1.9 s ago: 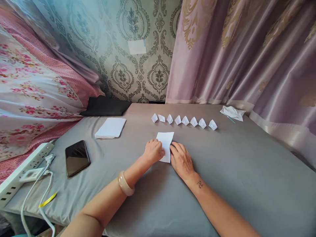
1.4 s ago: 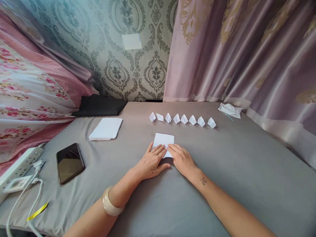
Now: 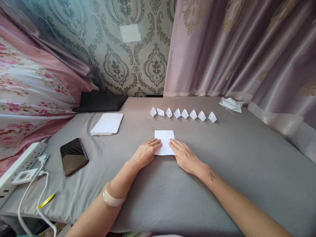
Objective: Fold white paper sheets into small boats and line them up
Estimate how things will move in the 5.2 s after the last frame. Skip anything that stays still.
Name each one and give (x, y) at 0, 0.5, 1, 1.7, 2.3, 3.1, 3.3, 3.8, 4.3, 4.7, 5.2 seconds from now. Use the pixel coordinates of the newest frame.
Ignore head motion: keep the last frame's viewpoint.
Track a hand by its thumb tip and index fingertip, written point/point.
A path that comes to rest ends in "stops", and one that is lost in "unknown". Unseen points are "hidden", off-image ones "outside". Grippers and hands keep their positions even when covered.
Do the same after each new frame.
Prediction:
white paper sheet: (164, 142) (164, 141) (167, 148) (167, 141) (166, 142) (169, 143) (171, 152) (177, 153) (175, 153) (171, 144) (169, 142)
left hand: (152, 152)/(163, 145) (153, 151)/(162, 145) (155, 157)/(164, 155) (159, 143)/(156, 149) (159, 144)/(154, 148) (166, 146)/(167, 147) (170, 148)/(170, 149) (171, 150)/(170, 156) (169, 149)/(168, 143) (164, 143)/(164, 142) (162, 146)/(170, 145)
right hand: (178, 153)/(168, 143) (179, 154)/(168, 143) (183, 160)/(170, 152) (174, 143)/(177, 150) (174, 144)/(179, 148) (172, 146)/(170, 147) (174, 145)/(173, 148) (179, 138)/(176, 142) (179, 140)/(175, 143) (176, 145)/(172, 143) (181, 146)/(170, 144)

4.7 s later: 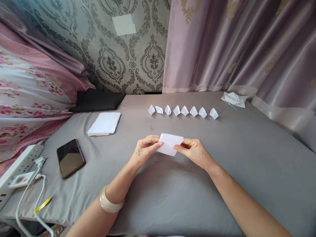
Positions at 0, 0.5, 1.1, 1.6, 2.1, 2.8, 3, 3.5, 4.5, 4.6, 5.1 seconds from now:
left hand: (162, 144)/(162, 142) (160, 146)/(169, 144) (161, 147)/(166, 146) (163, 145)/(163, 147) (163, 142)/(161, 147) (162, 142)/(160, 148) (162, 141)/(160, 148) (162, 142)/(159, 146) (158, 154)/(165, 148) (158, 154)/(164, 148) (161, 147)/(161, 146)
right hand: (175, 146)/(171, 143) (181, 145)/(169, 143) (180, 149)/(169, 143) (174, 144)/(175, 149) (172, 140)/(177, 146) (172, 139)/(176, 145) (172, 139)/(177, 144) (172, 140)/(177, 144) (163, 156)/(162, 146) (165, 154)/(164, 145) (173, 147)/(175, 149)

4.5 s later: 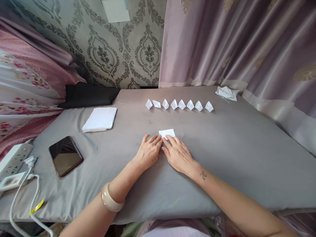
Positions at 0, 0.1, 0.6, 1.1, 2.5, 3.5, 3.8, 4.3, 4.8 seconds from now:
white paper sheet: (167, 134) (167, 134) (168, 134) (168, 131) (162, 130) (163, 130) stops
left hand: (159, 147)/(165, 141) (159, 147)/(164, 141) (161, 140)/(161, 139) (162, 137)/(165, 136) (160, 138)/(162, 139) (161, 136)/(160, 140) (161, 137)/(159, 140) (159, 137)/(161, 136) (159, 137)/(162, 136)
right hand: (164, 148)/(162, 139) (166, 147)/(164, 138) (173, 140)/(175, 141) (173, 135)/(169, 130) (170, 136)/(168, 138) (169, 133)/(171, 137) (170, 133)/(171, 137) (171, 134)/(173, 136) (163, 144)/(160, 141)

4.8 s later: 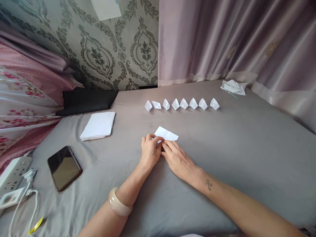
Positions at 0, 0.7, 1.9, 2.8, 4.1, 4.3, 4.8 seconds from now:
left hand: (160, 142)/(163, 140) (158, 141)/(153, 133) (159, 149)/(164, 147) (162, 142)/(162, 143) (164, 141)/(162, 144) (163, 141)/(162, 144) (159, 140)/(157, 143)
right hand: (165, 151)/(161, 148) (167, 150)/(169, 143) (174, 145)/(164, 145) (179, 147)/(168, 150) (182, 148)/(166, 145) (180, 149)/(165, 147) (178, 148)/(166, 148)

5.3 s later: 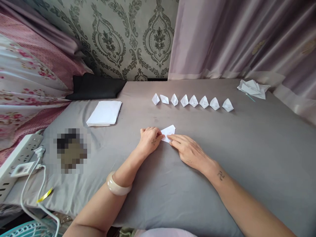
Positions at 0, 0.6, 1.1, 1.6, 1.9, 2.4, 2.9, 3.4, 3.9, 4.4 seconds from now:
white paper sheet: (168, 133) (164, 133) (164, 134) (168, 134) (167, 136) (171, 139) stops
left hand: (163, 135)/(160, 138) (177, 156)/(172, 141) (166, 154)/(162, 138) (162, 139)/(164, 140) (162, 138)/(164, 139) (167, 144)/(168, 145) (169, 144)/(167, 133) (169, 143)/(166, 134) (167, 140)/(166, 135) (162, 136)/(164, 137)
right hand: (180, 146)/(168, 147) (179, 147)/(166, 142) (179, 146)/(167, 144) (176, 140)/(166, 139) (171, 134)/(170, 134) (174, 137)/(173, 133) (176, 138)/(173, 132) (176, 138)/(172, 132) (174, 138)/(171, 135) (172, 137)/(169, 138)

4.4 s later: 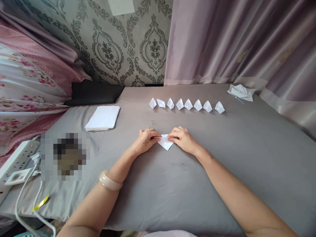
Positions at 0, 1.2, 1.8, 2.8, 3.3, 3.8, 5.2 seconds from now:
left hand: (160, 138)/(161, 139) (155, 152)/(158, 150) (155, 149)/(158, 143) (160, 140)/(158, 141) (165, 143)/(162, 144) (159, 138)/(159, 141) (156, 136)/(154, 140)
right hand: (169, 139)/(166, 140) (171, 146)/(168, 144) (173, 145)/(171, 140) (173, 141)/(170, 137) (172, 143)/(172, 144) (177, 137)/(172, 141) (174, 136)/(178, 142)

